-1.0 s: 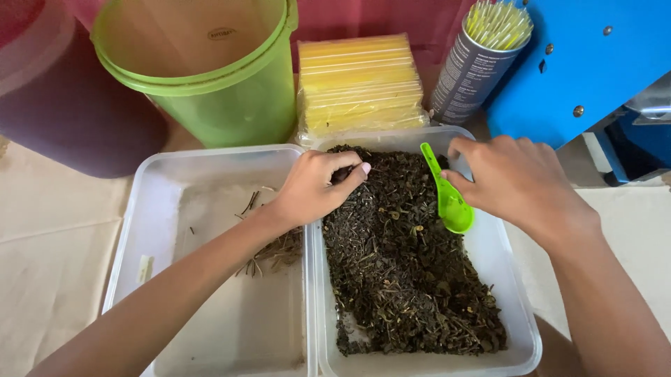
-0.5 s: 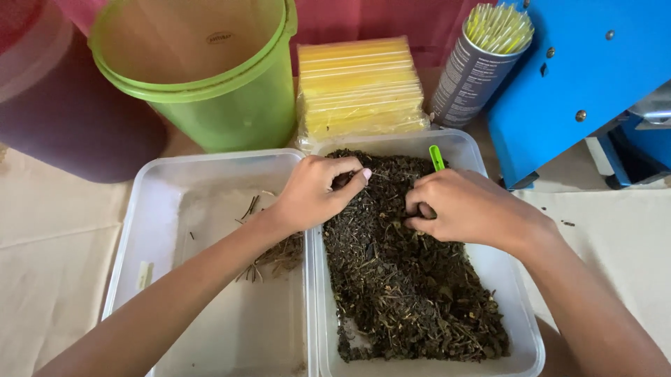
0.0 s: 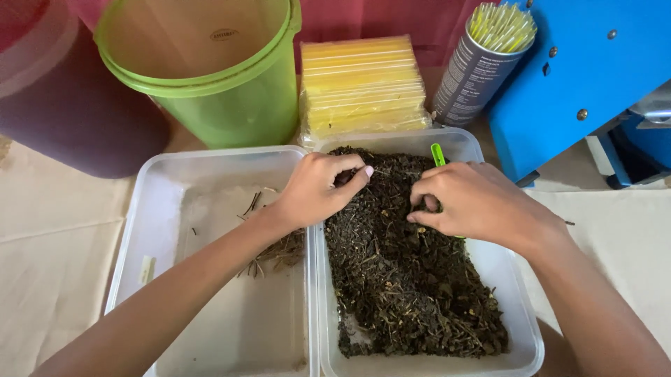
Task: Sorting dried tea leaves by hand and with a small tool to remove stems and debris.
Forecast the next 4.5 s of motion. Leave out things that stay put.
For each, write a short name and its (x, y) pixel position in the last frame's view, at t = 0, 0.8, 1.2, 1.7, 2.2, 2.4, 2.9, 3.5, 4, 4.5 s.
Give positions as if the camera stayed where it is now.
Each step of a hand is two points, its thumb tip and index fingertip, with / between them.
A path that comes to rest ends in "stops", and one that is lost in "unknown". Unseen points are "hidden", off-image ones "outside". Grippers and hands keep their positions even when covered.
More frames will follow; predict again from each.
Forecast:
single thin tea stem: hidden hidden hidden (428, 188) (388, 189) (385, 186) (385, 182) (375, 178) (290, 220) hidden
left hand: (367, 169)/(362, 189) (371, 172)/(355, 191) (370, 172)/(360, 190) (369, 173)/(372, 176) (384, 194)/(389, 177) (380, 190)/(387, 185) (376, 184)/(386, 178) (367, 178)/(374, 183) (280, 226)/(286, 224) (236, 221)/(257, 189)
right hand: (419, 212)/(430, 217) (417, 214)/(429, 210) (451, 195)/(445, 197) (433, 198)/(426, 190) (394, 199)/(398, 193) (400, 199)/(395, 193) (395, 187)/(391, 190) (384, 184)/(386, 185) (302, 227)/(296, 217) (273, 256)/(264, 235)

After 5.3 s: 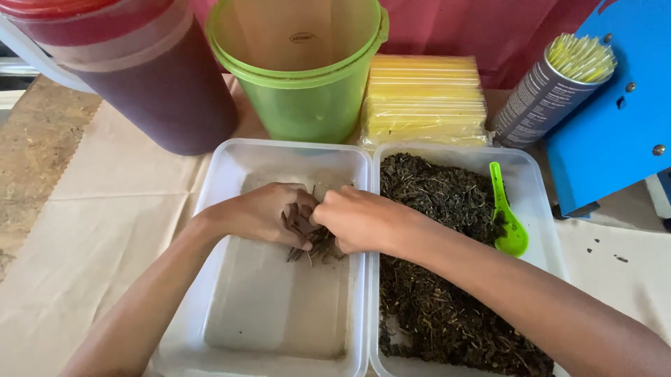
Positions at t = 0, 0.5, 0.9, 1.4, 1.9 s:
bunch of brown tea stems: (311, 229) (308, 211) (313, 195) (315, 188) (315, 194)
left hand: (312, 251)/(316, 225) (319, 233)/(313, 215) (315, 204)/(322, 197) (307, 190)/(313, 184) (305, 192)/(309, 186)
right hand: (346, 229)/(339, 231) (325, 218)/(312, 212) (313, 198)/(306, 187) (323, 196)/(305, 169) (329, 200)/(303, 169)

